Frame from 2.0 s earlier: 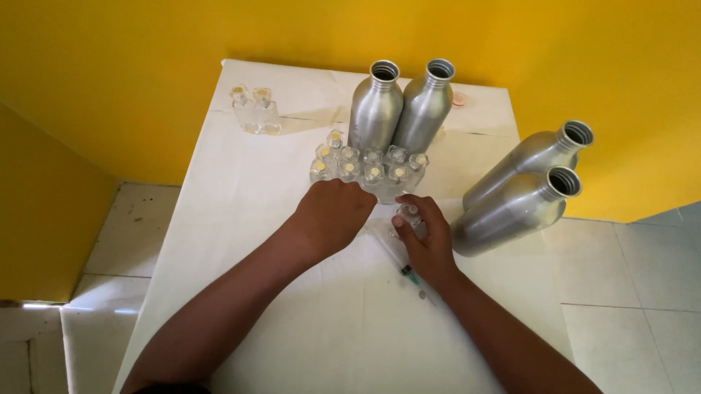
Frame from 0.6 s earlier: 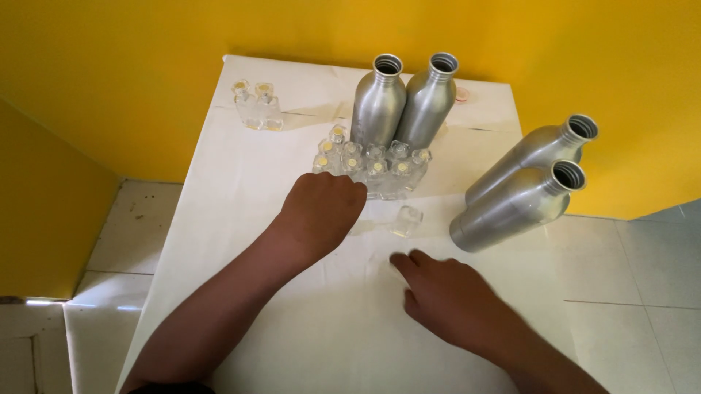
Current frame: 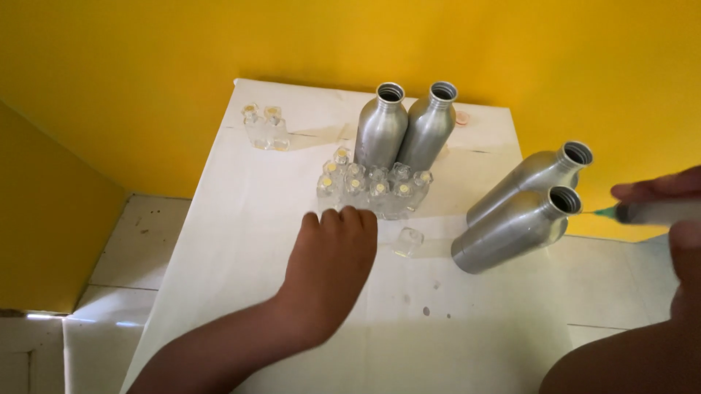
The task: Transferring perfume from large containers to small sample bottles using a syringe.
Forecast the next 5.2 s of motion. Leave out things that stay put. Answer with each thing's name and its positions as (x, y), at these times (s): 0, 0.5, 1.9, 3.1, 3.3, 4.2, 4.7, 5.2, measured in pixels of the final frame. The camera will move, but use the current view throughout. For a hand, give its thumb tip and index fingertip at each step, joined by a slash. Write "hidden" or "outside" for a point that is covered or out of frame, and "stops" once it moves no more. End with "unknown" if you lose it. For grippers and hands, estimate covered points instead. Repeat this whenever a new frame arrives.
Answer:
clear plastic syringe with green needle hub: (657, 213) (618, 155) (610, 133) (663, 175) (690, 189) (544, 203) (545, 197) (526, 199)
small clear glass sample bottle: (407, 242) hidden (426, 280) (422, 259) (415, 244) (419, 242) (429, 242) (427, 247)
left hand: (335, 243)/(342, 235) (430, 255)/(445, 221) (437, 300)/(438, 276) (437, 295)/(432, 257) (436, 272)/(419, 237) (441, 257)/(440, 231) (441, 262)/(442, 231) (439, 266)/(439, 240)
right hand: (681, 215)/(664, 182) (613, 172)/(608, 146) (623, 118)/(603, 118) outside outside/(675, 189) (619, 196)/(536, 222) (604, 176)/(544, 211) (576, 167)/(529, 210)

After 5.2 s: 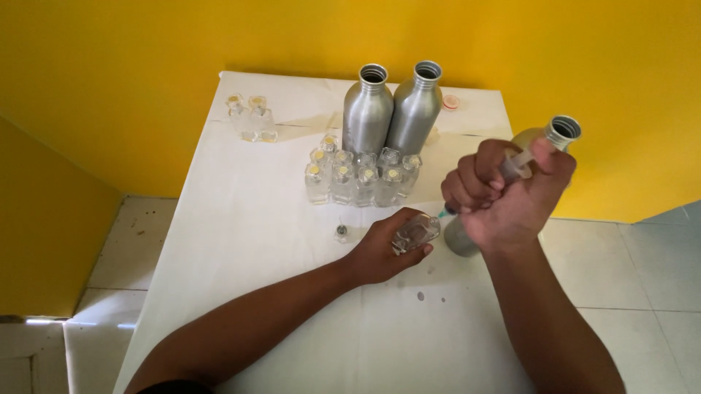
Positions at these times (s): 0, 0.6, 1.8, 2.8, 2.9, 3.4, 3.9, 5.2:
clear plastic syringe with green needle hub: (504, 175) (605, 170) (563, 133) (573, 130) (575, 133) (586, 133) (591, 129) (585, 125)
right hand: (551, 139)/(507, 187) (686, 158)/(646, 151) (568, 109)/(552, 111) (588, 103)/(563, 116) (591, 104)/(567, 115) (615, 101)/(581, 101) (621, 99)/(587, 100) (612, 96)/(582, 99)

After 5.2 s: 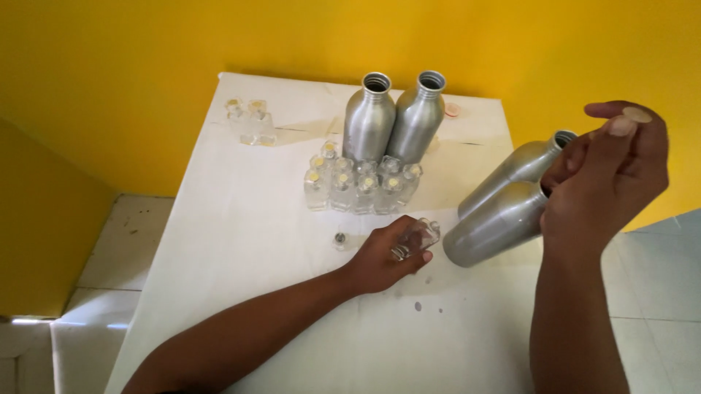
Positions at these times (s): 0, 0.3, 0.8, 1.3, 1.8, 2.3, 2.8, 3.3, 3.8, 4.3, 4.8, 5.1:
clear plastic syringe with green needle hub: (600, 142) (602, 141) (603, 142) (608, 143) (604, 145) (603, 141) (600, 142) (601, 144) (602, 141) (600, 144) (607, 170) (654, 214)
right hand: (629, 114)/(598, 116) (632, 113)/(598, 115) (632, 117)/(600, 118) (639, 116)/(605, 120) (638, 119)/(605, 122) (635, 119)/(601, 123) (632, 121)/(599, 120) (632, 124)/(601, 123) (631, 123)/(603, 120) (630, 122)/(600, 122) (645, 131)/(650, 120) (665, 221)/(661, 225)

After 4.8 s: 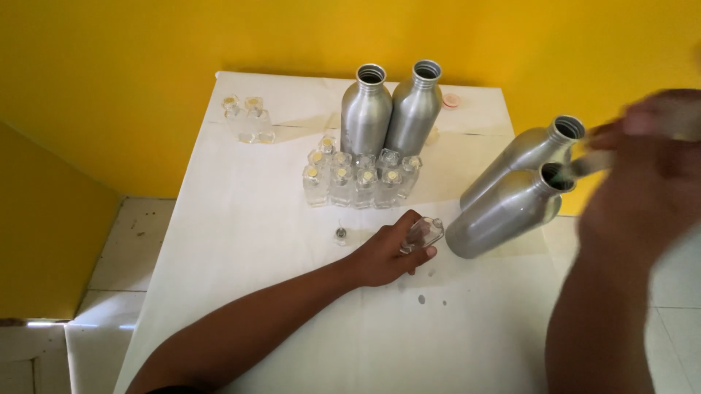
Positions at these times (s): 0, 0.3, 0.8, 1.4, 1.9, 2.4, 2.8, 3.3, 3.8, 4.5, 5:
clear plastic syringe with green needle hub: (608, 159) (659, 204) (563, 195) (549, 183) (536, 182) (512, 184) (515, 185) (522, 187) (516, 186) (518, 189) (494, 189)
right hand: (646, 118)/(651, 106) (670, 210)/(666, 214) (659, 202)/(554, 216) (629, 171)/(551, 197) (599, 157)/(531, 192) (554, 150)/(513, 200) (550, 155)/(523, 202) (571, 153)/(529, 205) (552, 153)/(521, 202) (564, 159)/(520, 205) (525, 157)/(497, 200)

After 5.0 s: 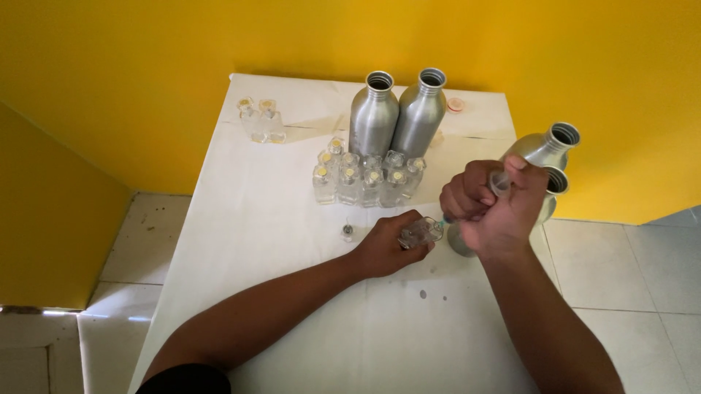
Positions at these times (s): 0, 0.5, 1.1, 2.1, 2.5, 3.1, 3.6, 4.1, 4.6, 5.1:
clear plastic syringe with green needle hub: (493, 188) (521, 186) (491, 183) (470, 183) (457, 176) (470, 173) (662, 194) (571, 144) (589, 129) (602, 130)
right hand: (523, 158)/(496, 199) (550, 158)/(526, 201) (515, 152)/(494, 196) (491, 147)/(476, 194) (510, 143)/(455, 164) (505, 146)/(490, 143) outside/(691, 206) (594, 107)/(582, 111) (609, 104)/(586, 106) (634, 102)/(601, 105)

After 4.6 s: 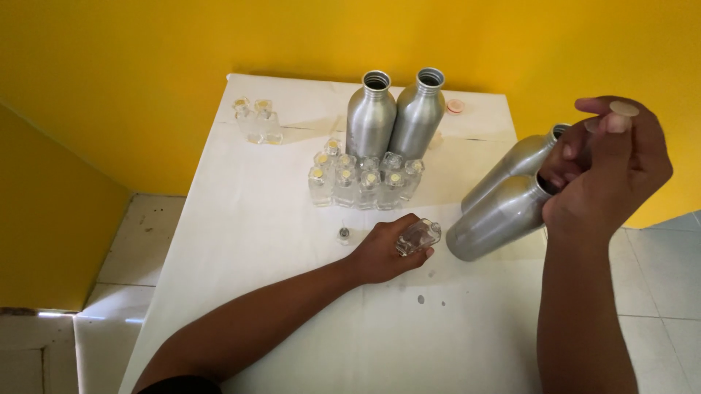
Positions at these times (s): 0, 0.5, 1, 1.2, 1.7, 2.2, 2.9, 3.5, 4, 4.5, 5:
clear plastic syringe with green needle hub: (592, 137) (605, 137) (617, 139) (616, 145) (625, 148) (597, 137) (590, 135) (586, 140) (591, 140) (637, 172) (587, 198)
left hand: (428, 255)/(427, 238) (427, 254)/(425, 237) (426, 254)/(424, 236) (426, 256)/(425, 236) (425, 257)/(426, 238) (427, 258)/(426, 239) (428, 254)/(423, 240) (428, 256)/(424, 242) (431, 256)/(427, 240) (427, 256)/(418, 225) (431, 257)/(419, 234)
right hand: (613, 111)/(589, 113) (639, 110)/(604, 112) (660, 122)/(623, 110) (668, 125)/(628, 110) (682, 137)/(647, 107) (632, 109)/(597, 101) (618, 111)/(595, 110) (610, 115)/(591, 113) (619, 117)/(599, 110) (678, 161)/(663, 144) (668, 225)/(569, 233)

